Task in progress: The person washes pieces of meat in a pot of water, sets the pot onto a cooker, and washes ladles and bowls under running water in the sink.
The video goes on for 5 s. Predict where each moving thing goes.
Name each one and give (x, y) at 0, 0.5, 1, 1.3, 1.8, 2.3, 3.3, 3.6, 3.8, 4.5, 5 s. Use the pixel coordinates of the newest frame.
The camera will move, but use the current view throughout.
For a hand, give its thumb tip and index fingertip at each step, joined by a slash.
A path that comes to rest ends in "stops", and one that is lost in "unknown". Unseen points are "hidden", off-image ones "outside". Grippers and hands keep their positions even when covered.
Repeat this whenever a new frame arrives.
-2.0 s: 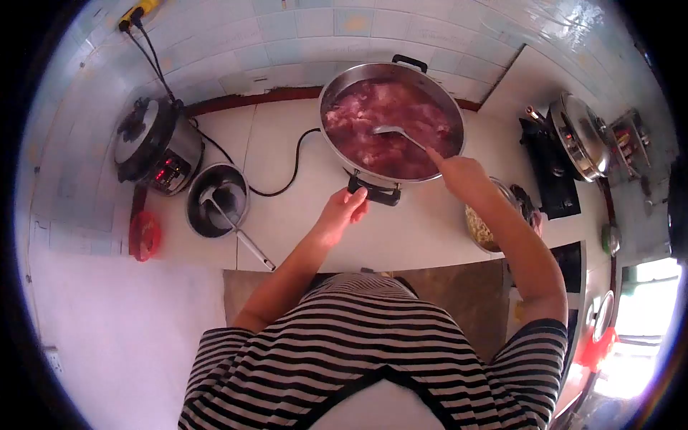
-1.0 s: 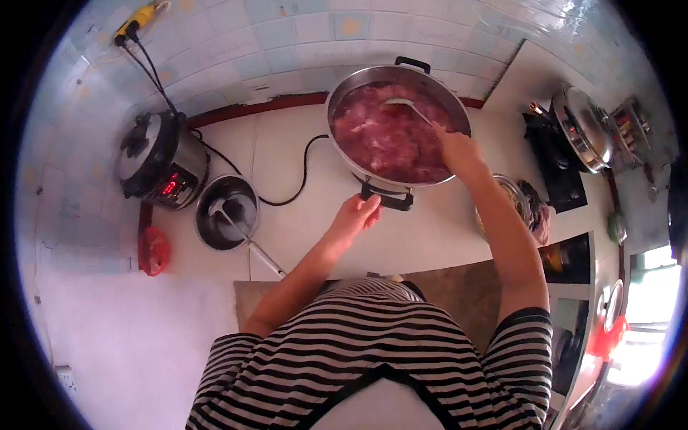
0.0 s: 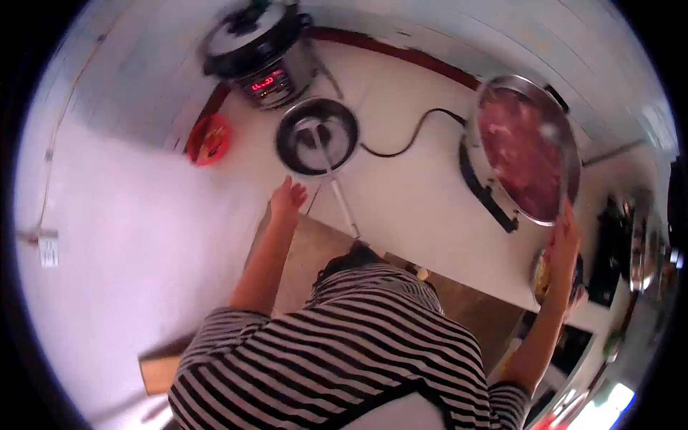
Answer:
wooden-handled ladle: (565, 185) (544, 212) (522, 367) (466, 429) outside outside outside outside outside outside outside
all-steel ladle: (330, 174) (318, 174) (319, 236) (372, 306) (477, 412) outside outside outside outside outside outside
steel bowl: (317, 138) (307, 139) (330, 184) (406, 273) (493, 416) outside outside outside outside outside outside
left hand: (285, 176)/(288, 179) (308, 164)/(318, 162) (319, 215)/(332, 218) (370, 290)/(373, 296) (482, 408)/(476, 409) outside outside outside outside outside outside
right hand: (558, 220)/(562, 201) (544, 240)/(545, 220) (506, 385)/(513, 371) outside/(464, 427) outside outside outside outside outside outside outside

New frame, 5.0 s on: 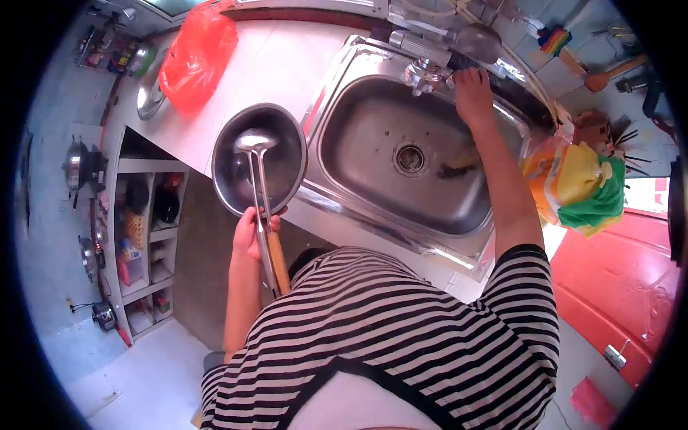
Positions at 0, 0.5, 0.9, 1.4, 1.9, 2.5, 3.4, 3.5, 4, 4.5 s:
steel bowl: (259, 161) (256, 162) (256, 166) (257, 152) (254, 158) (250, 161) (252, 149) (253, 151) (254, 155) (256, 157)
yellow and dark scouring sponge: (459, 164) (453, 161) (384, 147) (430, 152) (375, 186) (382, 119) (436, 159) (461, 147) (448, 139) (448, 139)
left hand: (258, 209)/(269, 207) (254, 209)/(267, 206) (253, 213)/(264, 211) (253, 197)/(262, 198) (252, 203)/(260, 203) (248, 209)/(255, 208) (249, 194)/(265, 191) (250, 197)/(258, 198) (251, 202)/(261, 202) (253, 203)/(262, 203)
right hand: (462, 84)/(460, 71) (466, 170)/(465, 154) (396, 146)/(397, 144) (431, 165)/(441, 154) (390, 192)/(390, 180) (387, 125)/(393, 120) (450, 164)/(457, 153) (461, 152)/(470, 141) (404, 173)/(410, 165) (408, 175)/(412, 172)

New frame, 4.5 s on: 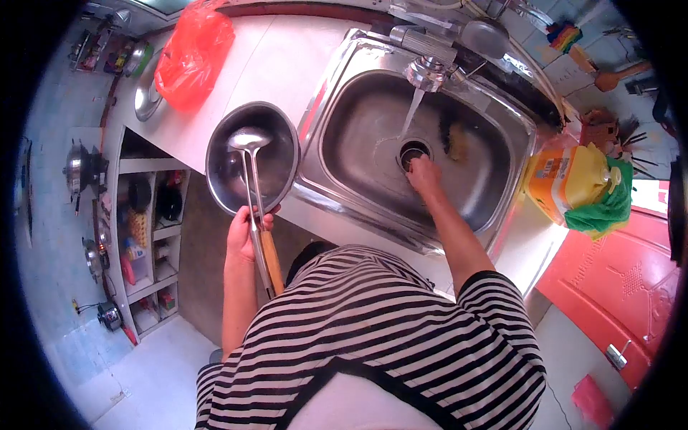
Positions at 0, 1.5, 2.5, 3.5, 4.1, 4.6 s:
wooden-handled ladle: (258, 198) (265, 203) (273, 143) stops
all-steel ladle: (249, 209) (257, 208) (265, 148) stops
steel bowl: (253, 159) (260, 151) (271, 107) stops
round metal sink strainer: (413, 158) (419, 159) (426, 169) (392, 154) (438, 210) (470, 234)
chrome faucet with lever: (428, 64) (428, 64) (428, 64) (432, 71) (444, 63) (444, 63)
left hand: (251, 206)/(261, 205) (258, 195)/(271, 191) (234, 146)/(237, 140) (381, 152)/(386, 149) (408, 173)/(408, 175) (407, 181)/(407, 173)
right hand: (411, 173)/(415, 169) (427, 177)/(429, 170) (435, 188)/(441, 181) (466, 95)/(477, 76) (434, 214)/(439, 209) (455, 231)/(456, 231)

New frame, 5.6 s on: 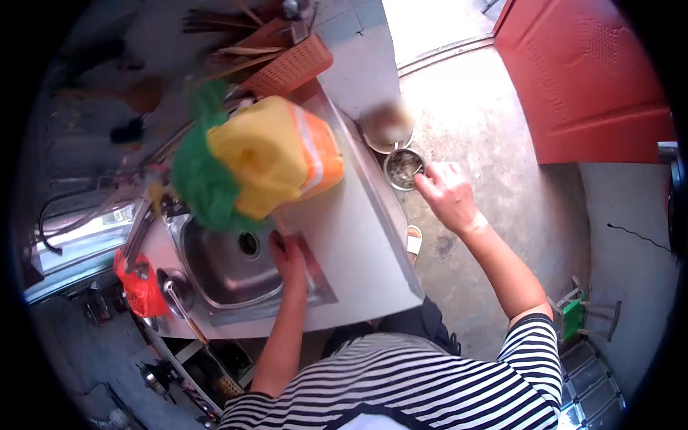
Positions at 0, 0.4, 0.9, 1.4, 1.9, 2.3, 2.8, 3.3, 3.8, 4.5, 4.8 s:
wooden-handled ladle: (187, 317) (187, 317) (187, 317) (187, 317) (187, 317) (187, 317) (187, 317) (187, 317) (189, 319) (231, 274) (214, 268)
all-steel ladle: (184, 319) (184, 319) (184, 319) (184, 319) (184, 319) (184, 319) (184, 319) (184, 319) (187, 328) (227, 285) (206, 280)
round metal sink strainer: (404, 169) (400, 130) (392, 129) (374, 131) (425, 159) (361, 243) (237, 258) (243, 250) stops
chrome faucet with lever: (166, 216) (166, 216) (166, 216) (166, 216) (166, 216) (166, 216) (166, 216) (166, 216) (166, 216) (166, 216) (159, 235)
left hand: (293, 238)/(284, 231) (305, 227)/(282, 227) (317, 220)/(311, 220) (304, 230)/(290, 234) (296, 246)/(282, 236) (273, 262)/(263, 252) (190, 343)/(186, 335) (195, 331)/(195, 326) (195, 345)/(196, 335) (220, 303)/(217, 300) (194, 279)/(199, 278)
right hand: (428, 187)/(427, 182) (404, 133)/(403, 138) (395, 126)/(388, 131) (377, 137)/(381, 137) (426, 178)/(428, 171) (370, 270)/(371, 260) (241, 272)/(244, 265) (242, 279)/(247, 269) (240, 292)/(244, 285) (228, 274)/(233, 272) (190, 200)/(207, 200)

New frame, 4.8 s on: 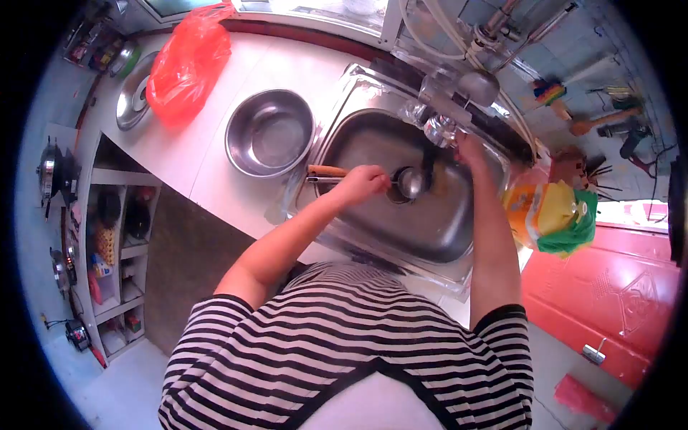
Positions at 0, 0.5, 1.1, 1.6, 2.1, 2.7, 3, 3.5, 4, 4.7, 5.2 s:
steel bowl: (270, 133) (270, 133) (270, 133) (270, 133) (270, 130) (415, 182) (403, 193) (399, 181) (405, 176) (379, 160) (373, 202)
yellow and dark scouring sponge: (435, 172) hidden hidden hidden (442, 183) (389, 193) (414, 221) (415, 178) (424, 167) (444, 205) (437, 228)
left hand: (386, 181)/(383, 184) (410, 143)/(423, 153) (392, 139)/(409, 148) (355, 149)/(366, 162) (283, 165)/(292, 160) (390, 209)/(399, 204) (380, 215)/(389, 215) (378, 210)/(388, 208) (369, 199)/(368, 173) (346, 180)/(335, 152) (332, 186)/(353, 163)
right hand: (454, 131)/(455, 147) (439, 145)/(444, 137) (408, 144)/(402, 150) (422, 180)/(425, 165) (444, 188)/(444, 175) (391, 201)/(389, 188) (412, 199)/(411, 192) (419, 174)/(419, 163) (416, 181)/(415, 172) (446, 214)/(449, 198) (440, 233)/(444, 219)

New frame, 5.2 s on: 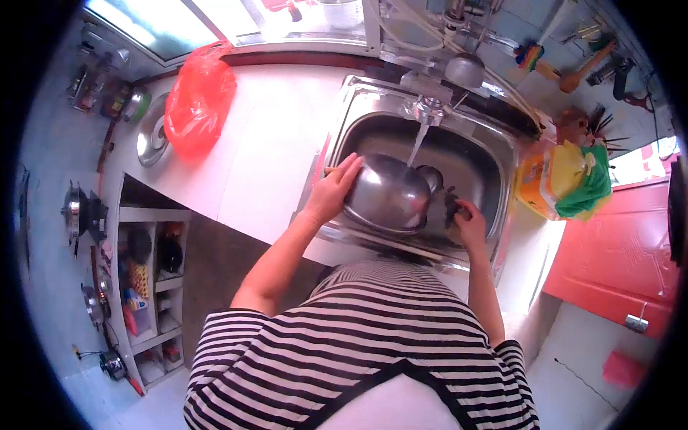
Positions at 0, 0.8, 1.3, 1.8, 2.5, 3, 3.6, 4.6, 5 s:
all-steel ladle: (367, 183) (377, 186) (386, 205) (380, 199) (379, 206) (379, 198) (386, 211) (314, 169) (278, 132)
steel bowl: (385, 193) (290, 105) stops
yellow and dark scouring sponge: (454, 213) (456, 213) (461, 186) (402, 154) (397, 160) (429, 157) (413, 173) (439, 180) (442, 192)
left hand: (344, 185)/(359, 159) (368, 186)/(363, 174) (379, 207)/(370, 212) (375, 203)/(366, 220) (391, 189)/(388, 204) (374, 214)/(374, 207) (387, 231)/(392, 216) (298, 201)/(302, 173) (280, 155)/(275, 135)
right hand: (457, 217)/(459, 202) (459, 210)/(462, 198) (464, 176)/(464, 169) (400, 158)/(405, 146) (397, 176)/(400, 161) (427, 160)/(431, 143) (415, 173)/(412, 167) (436, 184)/(438, 174) (440, 185)/(442, 180)

